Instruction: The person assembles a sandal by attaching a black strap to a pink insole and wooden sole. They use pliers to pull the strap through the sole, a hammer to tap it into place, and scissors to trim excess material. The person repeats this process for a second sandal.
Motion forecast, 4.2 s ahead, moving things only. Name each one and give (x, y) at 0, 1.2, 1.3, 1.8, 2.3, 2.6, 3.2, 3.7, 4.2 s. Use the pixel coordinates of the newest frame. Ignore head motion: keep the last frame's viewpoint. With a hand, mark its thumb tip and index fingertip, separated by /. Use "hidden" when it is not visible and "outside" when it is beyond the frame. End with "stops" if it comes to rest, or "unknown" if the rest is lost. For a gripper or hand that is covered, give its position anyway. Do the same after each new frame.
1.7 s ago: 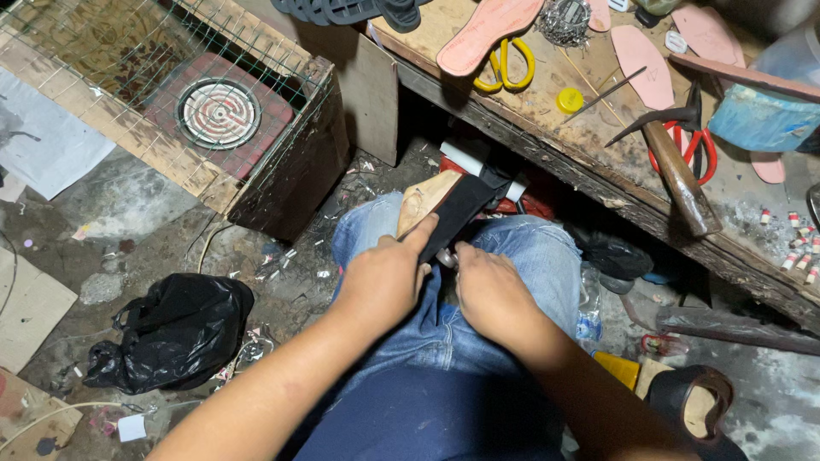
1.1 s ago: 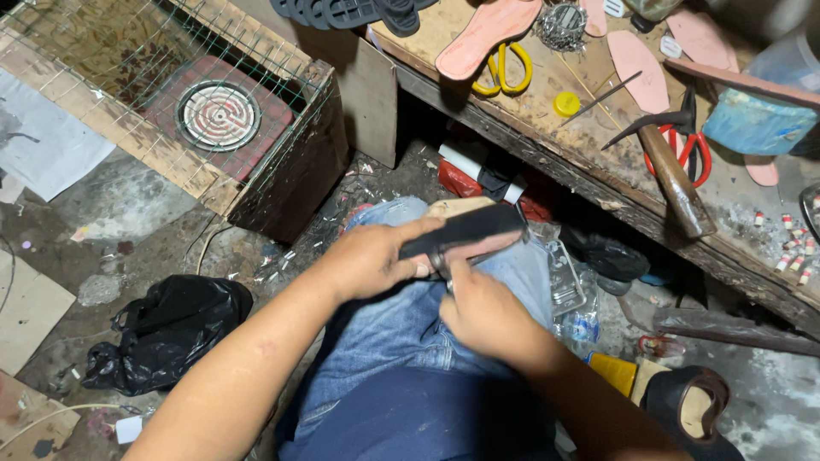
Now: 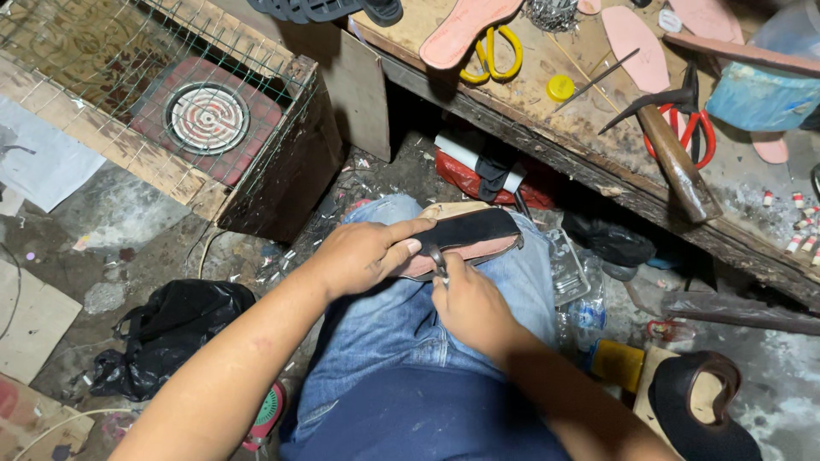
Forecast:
metal lasting pincers: (443, 271) (448, 280) (445, 273) (459, 271) (455, 270) (470, 297) (512, 363) (504, 357) (504, 357)
cobbler's hammer with wooden handle: (670, 154) (670, 154) (670, 154) (670, 154) (670, 154) (670, 154) (670, 154) (665, 154) (640, 225)
left hand: (413, 249)/(429, 224) (425, 262)/(435, 231) (424, 259)/(433, 228) (431, 263)/(439, 229) (434, 246)/(437, 217) (431, 248)/(443, 214) (441, 249)/(438, 212) (460, 246)/(436, 211) (409, 272)/(382, 232)
right hand: (439, 282)/(448, 266) (455, 310)/(460, 292) (448, 307)/(454, 286) (467, 291)/(468, 271) (461, 299)/(470, 283) (483, 312)/(475, 290) (516, 395)/(490, 340) (637, 185)/(687, 153) (598, 250)/(604, 234)

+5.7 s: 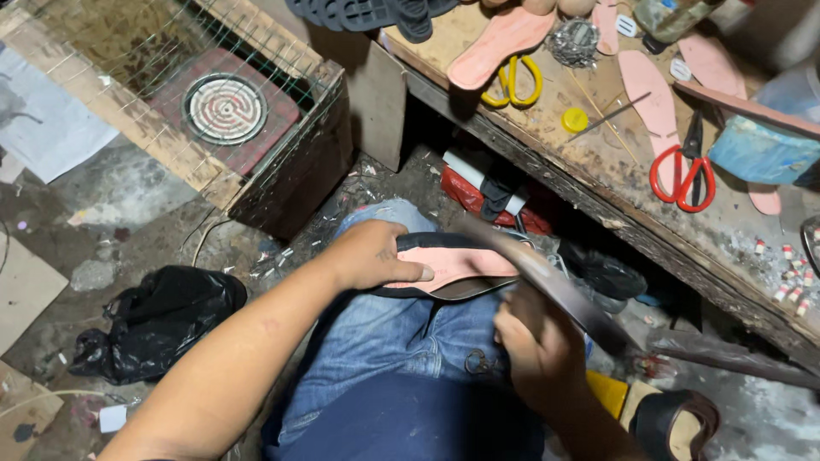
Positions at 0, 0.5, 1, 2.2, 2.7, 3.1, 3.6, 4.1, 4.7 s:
black shoe on wooden last with pink insole: (442, 264) (443, 261) (441, 249) (422, 206) (454, 246) (452, 248) (448, 246) (449, 251) (450, 243)
metal lasting pincers: (492, 368) (492, 368) (492, 368) (492, 368) (492, 368) (501, 372) (447, 309) (442, 313) (433, 298)
cobbler's hammer with wooden handle: (541, 292) (466, 279) (469, 269) (661, 186) stops
left hand: (423, 281)/(401, 255) (425, 281)/(405, 252) (418, 271)/(411, 238) (434, 298)/(439, 261) (408, 270)/(411, 217) (402, 274)/(414, 237) (398, 273)/(419, 243) (399, 283)/(422, 251) (414, 270)/(421, 234)
right hand: (483, 305)/(490, 278) (463, 301)/(480, 280) (473, 307)/(482, 263) (456, 290)/(474, 234) (518, 267)/(512, 234) (499, 401)/(510, 362) (438, 331)/(443, 289) (438, 330)/(443, 309) (436, 316)/(444, 303)

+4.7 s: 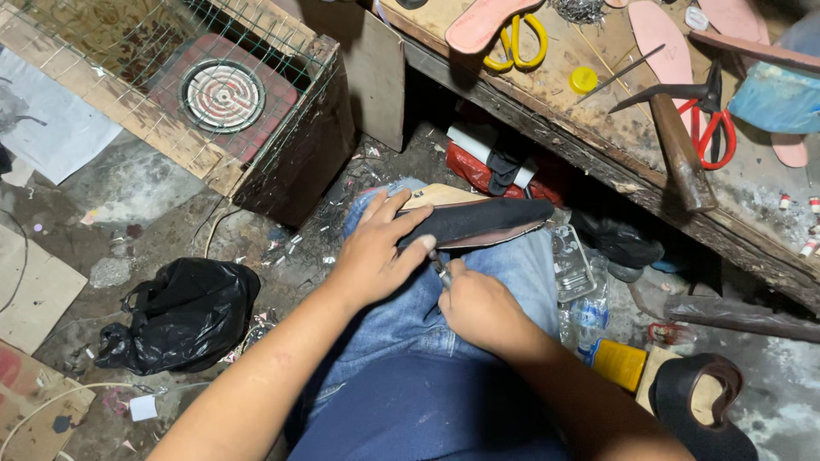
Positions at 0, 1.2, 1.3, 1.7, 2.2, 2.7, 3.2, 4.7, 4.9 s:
black shoe on wooden last with pink insole: (457, 218) (463, 220) (464, 219) (464, 223) (465, 218) stops
metal lasting pincers: (443, 273) (462, 269) (473, 267) (470, 276) (484, 267) (478, 270) (499, 264) (509, 258) (515, 261)
left hand: (423, 247)/(427, 210) (442, 244)/(442, 198) (442, 247)/(442, 201) (443, 254)/(441, 205) (452, 246)/(445, 197) (456, 245)/(455, 195) (467, 244)/(464, 184) (475, 245)/(464, 189) (470, 245)/(460, 192)
right hand: (448, 292)/(455, 280) (483, 291)/(478, 275) (492, 289)/(489, 247) (485, 301)/(487, 291) (500, 292)/(504, 246) (487, 295)/(493, 285) (500, 284)/(519, 243) (506, 276)/(522, 267) (507, 272)/(521, 250)

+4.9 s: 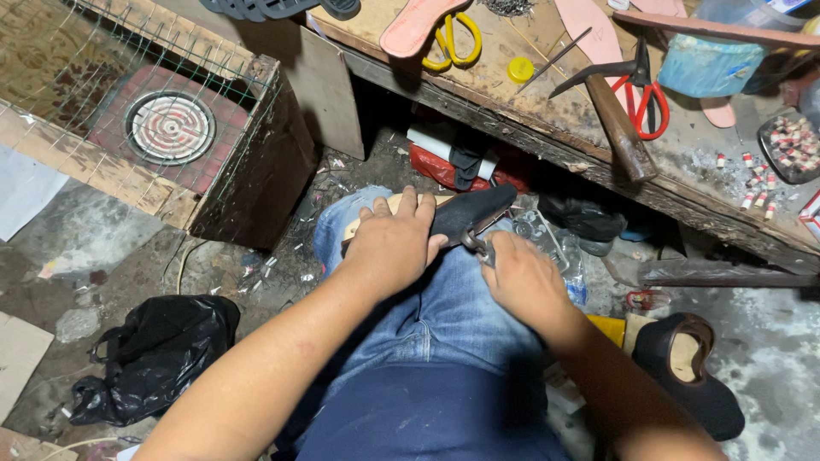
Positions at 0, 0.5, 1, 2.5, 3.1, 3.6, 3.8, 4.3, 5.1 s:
black shoe on wooden last with pink insole: (438, 219) (439, 214) (441, 222) (440, 227) (436, 223) (436, 227) (438, 225) (437, 240) (427, 240)
metal lasting pincers: (486, 254) (477, 258) (483, 269) (497, 260) (505, 276) (510, 323) stops
cobbler's hammer with wooden handle: (616, 120) (616, 120) (616, 120) (616, 120) (616, 120) (615, 119) (610, 122) (633, 243) (500, 267)
left hand: (441, 244)/(424, 194) (446, 236)/(435, 188) (451, 242)/(436, 195) (466, 239)/(449, 203) (471, 225)/(438, 210) (476, 233)/(443, 212) (451, 261)/(444, 199) (438, 262)/(444, 231) (382, 262)/(393, 226)
right hand: (482, 266)/(491, 242) (473, 283)/(493, 255) (472, 282)/(457, 280) (484, 274)/(490, 259) (490, 297)/(498, 262) (589, 194)/(628, 153) (600, 161)/(638, 134) (569, 274)/(564, 265) (491, 291)/(497, 271)

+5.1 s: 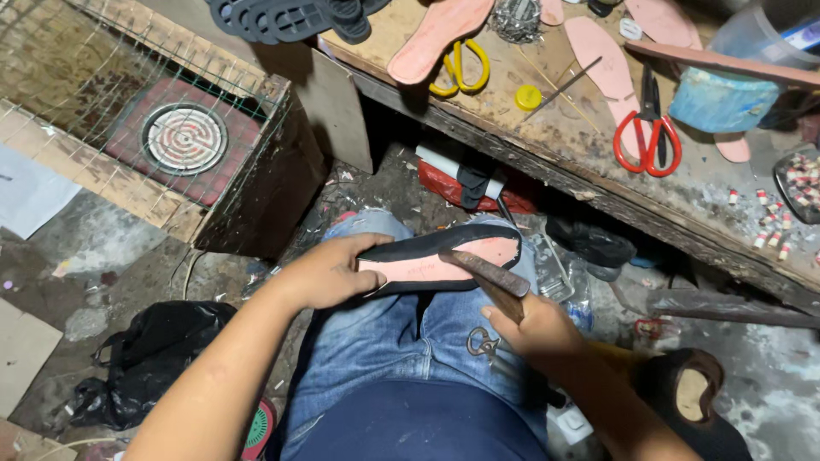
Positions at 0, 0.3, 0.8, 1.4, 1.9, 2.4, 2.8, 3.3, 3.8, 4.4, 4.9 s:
black shoe on wooden last with pink insole: (429, 260) (438, 257) (434, 256) (438, 271) (432, 269) (437, 265) (435, 264) (424, 266) (426, 255) (419, 262) (385, 234)
cobbler's hammer with wooden handle: (500, 293) (460, 287) (536, 253) (611, 197) (619, 168) (546, 304) (526, 308) (585, 262) (624, 140) stops
left hand: (383, 281)/(396, 244) (384, 277)/(397, 245) (385, 269)/(393, 245) (376, 306)/(389, 247) (373, 309)/(395, 257) (372, 300)/(408, 249) (369, 304)/(408, 248) (370, 290)/(365, 249) (354, 254)/(359, 235) (323, 243)/(337, 229) (326, 199)/(406, 198)
right hand: (491, 315)/(499, 294) (454, 308)/(469, 289) (526, 292)/(534, 280) (599, 231)/(628, 213) (599, 215)/(605, 203) (552, 343)/(563, 296) (534, 344)/(540, 312) (579, 292)/(579, 265) (622, 174)/(640, 142) (494, 276)/(486, 242) (464, 426)/(463, 396)

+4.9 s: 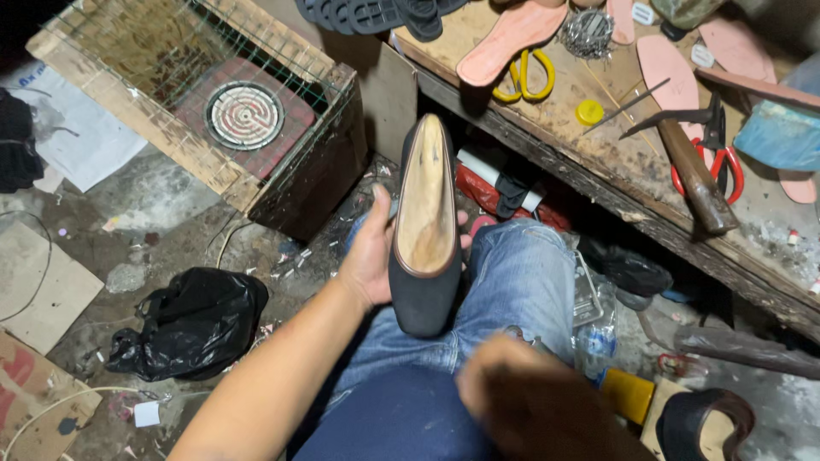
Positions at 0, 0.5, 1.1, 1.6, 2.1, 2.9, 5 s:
black shoe on wooden last with pink insole: (425, 228) (421, 195) (440, 201) (518, 287) (502, 284) (475, 245) (413, 190)
left hand: (374, 186)/(450, 196) (370, 162)/(438, 161) (377, 200)/(445, 192) (490, 301)/(513, 285) (477, 296)/(501, 278) (458, 236)/(466, 198) (389, 164)/(433, 167)
right hand: (492, 421)/(498, 390) outside (510, 271)/(497, 250) (597, 176)/(575, 177) (596, 208)/(568, 206) (535, 246)/(525, 234) outside

